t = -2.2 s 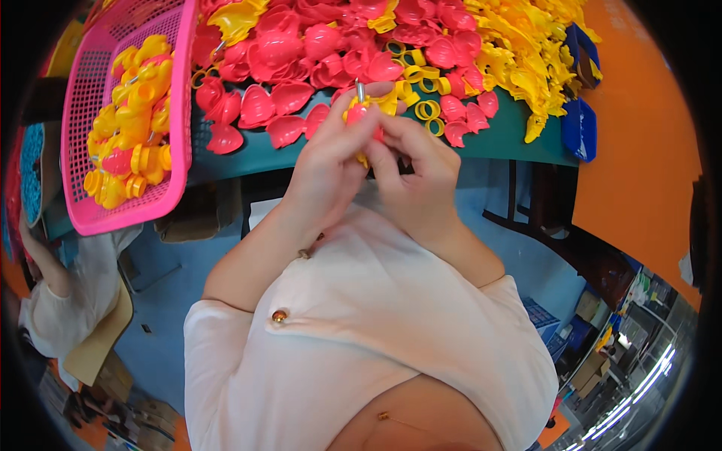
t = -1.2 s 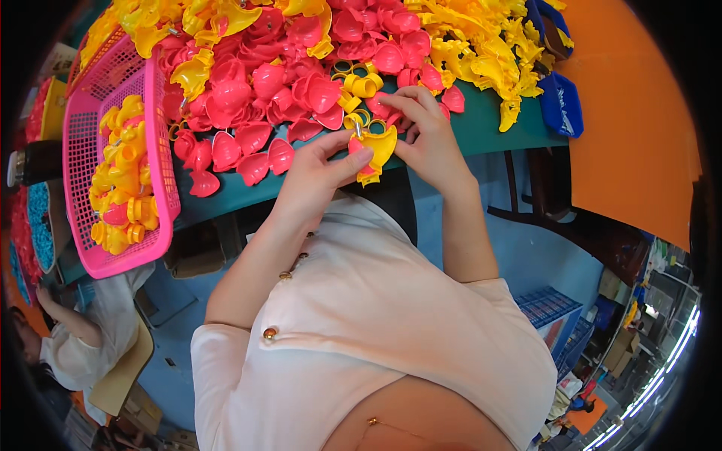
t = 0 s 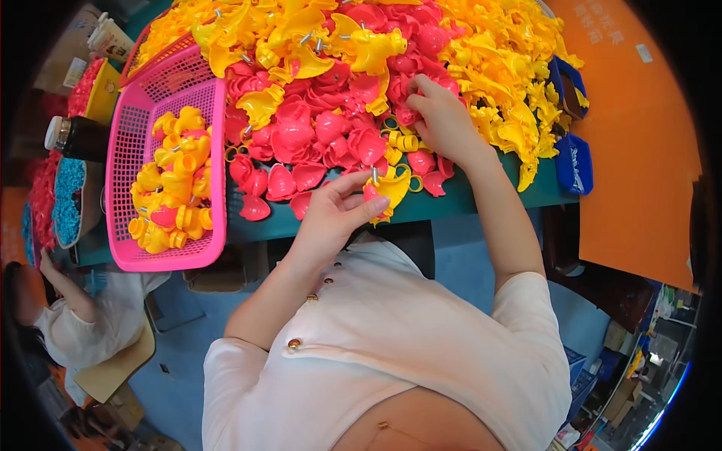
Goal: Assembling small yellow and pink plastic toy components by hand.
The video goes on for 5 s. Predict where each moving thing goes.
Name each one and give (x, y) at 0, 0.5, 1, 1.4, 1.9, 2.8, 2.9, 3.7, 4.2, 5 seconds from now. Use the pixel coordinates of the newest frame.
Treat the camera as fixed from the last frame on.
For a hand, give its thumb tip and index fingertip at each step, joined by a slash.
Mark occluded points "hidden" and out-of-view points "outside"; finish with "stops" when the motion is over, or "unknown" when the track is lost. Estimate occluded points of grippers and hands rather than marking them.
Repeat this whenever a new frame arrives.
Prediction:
yellow toy shell with metal pin: (390, 192) (383, 193) (384, 198) (385, 191) (385, 187) (387, 202) (387, 202) (388, 211) (382, 229) (389, 236)
pink domed toy piece: (371, 195) (363, 198) (363, 199) (364, 195) (364, 188) (365, 204) (365, 203) (369, 206) (366, 226) (375, 237)
small pink toy insert: hidden hidden hidden hidden hidden (416, 163) (402, 169) (392, 186) hidden hidden
left hand: (383, 201)/(376, 175) (379, 205)/(370, 176) (374, 203)/(370, 182) (372, 196)/(371, 174) (370, 187)/(373, 165) (372, 202)/(374, 180) (373, 202)/(375, 180) (375, 205)/(376, 182) (378, 232)/(382, 206) (389, 245)/(393, 218)
right hand: (417, 120)/(412, 106) (435, 126)/(413, 113) (403, 149)/(398, 130) (416, 128)/(409, 115) (435, 161)/(427, 143) (432, 164)/(430, 156) (420, 171)/(418, 163) (398, 194)/(394, 180) (392, 220)/(388, 212) (399, 236)/(397, 232)

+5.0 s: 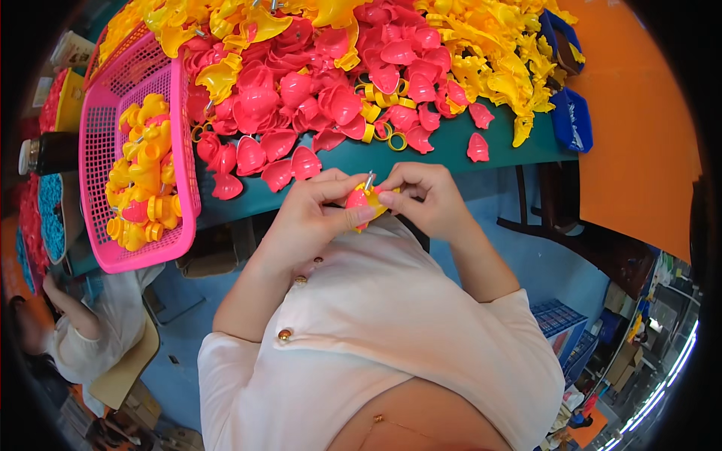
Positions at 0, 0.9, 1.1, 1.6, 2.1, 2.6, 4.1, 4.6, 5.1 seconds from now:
yellow toy shell with metal pin: (372, 202) (359, 174) (358, 170) (380, 175) (383, 177) (368, 150) (359, 171) (375, 185) (369, 183)
pink domed toy piece: (357, 204) (339, 174) (335, 169) (353, 180) (349, 181) (331, 172) (322, 181) (343, 201) (350, 191)
small pink toy insert: hidden (364, 152) (366, 151) (391, 149) (398, 155) (370, 119) hidden hidden hidden
yellow toy shell half: hidden hidden (513, 91) (468, 94) (463, 113) (455, 143) (387, 161) (402, 174) (390, 199)
left hand: (372, 212)/(375, 182) (325, 160)/(350, 161) (320, 152)/(351, 160) (336, 155)/(372, 151) (340, 151)/(378, 158) (335, 146)/(353, 132) (371, 179)/(353, 129) (389, 217)/(373, 137) (379, 221)/(369, 142)
right hand: (383, 201)/(381, 197) (460, 123)/(470, 112) (505, 90)/(513, 85) (496, 88)/(482, 70) (386, 185)/(375, 135) (436, 199)/(451, 98) (385, 215)/(382, 135) (408, 223)/(395, 134) (403, 198)/(378, 137)

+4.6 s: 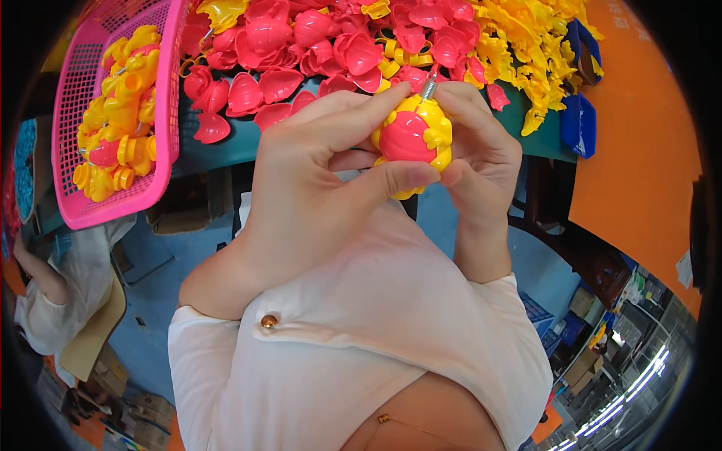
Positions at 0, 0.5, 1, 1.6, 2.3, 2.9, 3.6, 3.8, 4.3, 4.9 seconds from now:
yellow toy shell with metal pin: (411, 138) (398, 135) (246, 189) (343, 147) (332, 160) (69, 121) hidden hidden hidden hidden
pink domed toy piece: (406, 139) (404, 131) hidden hidden hidden (63, 123) hidden hidden hidden hidden
yellow toy shell half: (438, 133) (414, 160) (258, 187) (347, 156) hidden hidden hidden hidden hidden hidden
yellow plastic ring: (406, 107) (406, 107) (406, 107) (382, 145) (340, 159) hidden hidden hidden hidden hidden
yellow toy shell with metal pin: hidden hidden hidden hidden hidden outside (378, 54) (403, 74) (385, 86) (377, 104)
left hand: (413, 179)/(410, 86) (394, 183)/(403, 91) (295, 168)/(285, 160) (360, 154)/(353, 138) (348, 164)/(339, 146) (220, 95)/(206, 59) (357, 97)/(361, 65) (390, 111)/(399, 86) (373, 46)/(416, 67) (360, 66)/(393, 67)
right hand: (439, 189)/(436, 88) (431, 160)/(407, 91) (370, 139)/(362, 132) (384, 160)/(387, 126) (337, 176)/(342, 144) outside (403, 82)/(396, 71) (432, 109)/(426, 100) (421, 107)/(407, 94) (378, 107)/(384, 97)

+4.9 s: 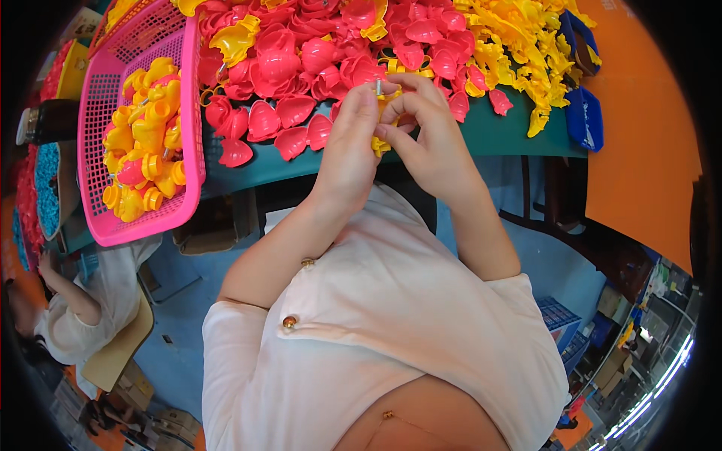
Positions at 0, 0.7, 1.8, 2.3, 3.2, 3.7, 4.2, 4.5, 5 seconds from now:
yellow toy shell with metal pin: (384, 122) (374, 146) (370, 156) (331, 146) (358, 124) (374, 130) (397, 139) (397, 145) (403, 147)
small pink toy insert: hidden (380, 116) (392, 140) (337, 121) hidden hidden (397, 114) (397, 122) (406, 125)
pink domed toy piece: hidden hidden hidden hidden (360, 119) (368, 131) (377, 144) (375, 150) (381, 152)
yellow toy shell half: hidden hidden hidden hidden hidden hidden hidden (510, 59) (481, 126)
left hand: (363, 89)/(394, 86) (351, 103)/(378, 121) (381, 133)/(365, 130) (298, 118)/(339, 108) (326, 97)/(362, 74) (349, 105)/(380, 88) (373, 125)/(399, 113) (367, 132)/(395, 133) (372, 134)/(397, 137)
right hand: (386, 124)/(389, 115) (389, 127)/(390, 113) (396, 150)/(391, 140) (386, 91)/(378, 73) (374, 120)/(371, 106) (376, 136)/(377, 125) (501, 78)/(509, 68) (521, 64)/(524, 59) (503, 123)/(505, 113)

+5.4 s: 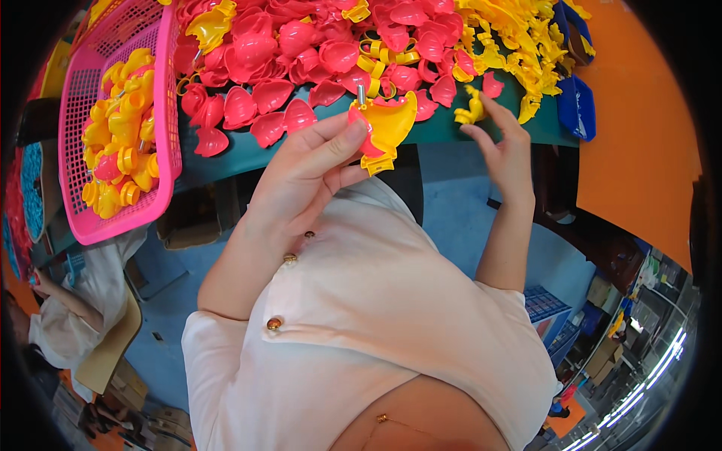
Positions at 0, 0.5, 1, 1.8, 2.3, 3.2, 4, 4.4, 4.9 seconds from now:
yellow toy shell with metal pin: (388, 127) (398, 117) (398, 122) (379, 127) (388, 121) (337, 149) (371, 121) (372, 128) (369, 132)
pink domed toy piece: (363, 132) (373, 123) (377, 122) (369, 138) (385, 114) hidden hidden hidden hidden
yellow toy shell half: (472, 107) (450, 111) (434, 119) (400, 128) (413, 123) (344, 145) (376, 120) (377, 127) (370, 139)
yellow plastic ring: hidden hidden hidden hidden hidden (388, 94) (405, 77) (398, 106) (391, 138)
left hand: (357, 122)/(383, 118) (364, 114)/(382, 109) (382, 115)/(390, 104) (400, 170)/(382, 96) (402, 168)/(373, 74) (376, 148)/(357, 153) (397, 134)/(374, 122) (398, 141)/(377, 128) (377, 139)/(363, 117)
right hand: (466, 130)/(482, 94) (435, 169)/(462, 84) (416, 174)/(440, 87) (400, 179)/(408, 108) (424, 118)/(400, 90) (397, 103)/(400, 94) (414, 83)/(416, 81) (409, 118)/(403, 97) (385, 155)/(390, 117)

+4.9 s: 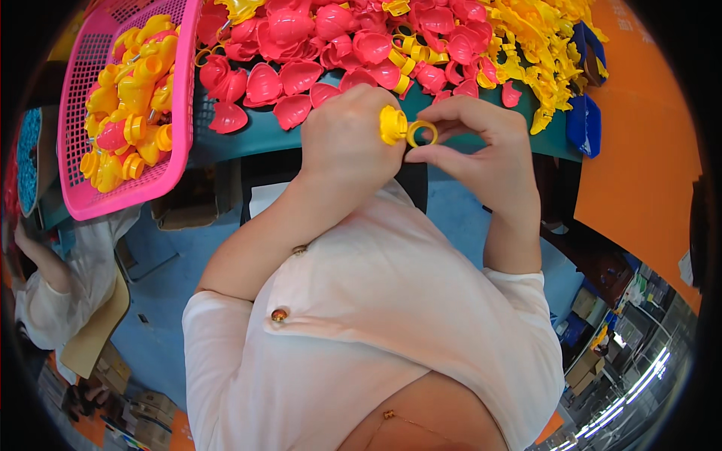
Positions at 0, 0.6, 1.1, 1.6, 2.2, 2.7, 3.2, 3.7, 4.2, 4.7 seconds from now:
yellow toy shell with metal pin: (391, 125) (393, 134) (172, 78) (158, 92) (147, 104) stops
yellow plastic ring: (422, 134) (402, 136) hidden hidden hidden hidden hidden hidden hidden hidden
yellow toy shell with metal pin: hidden hidden hidden outside (388, 52) (361, 143) (369, 137) (362, 140) (364, 137) (368, 138)
left hand: (402, 133)/(391, 110) (396, 147)/(391, 122) (265, 38)/(186, 34) (193, 71)/(168, 48) (360, 25)/(379, 28) (337, 100)/(365, 112) (358, 109)/(376, 109) (351, 108)/(371, 114) (360, 111)/(373, 114) (362, 110)/(376, 115)
right hand: (414, 150)/(424, 114) (393, 158)/(402, 124) (473, 63)/(472, 20) outside (390, 74)/(401, 59) (408, 97)/(414, 79) (418, 107)/(421, 92) (408, 102)/(399, 92) (416, 99)/(404, 93) (400, 98)/(416, 93)

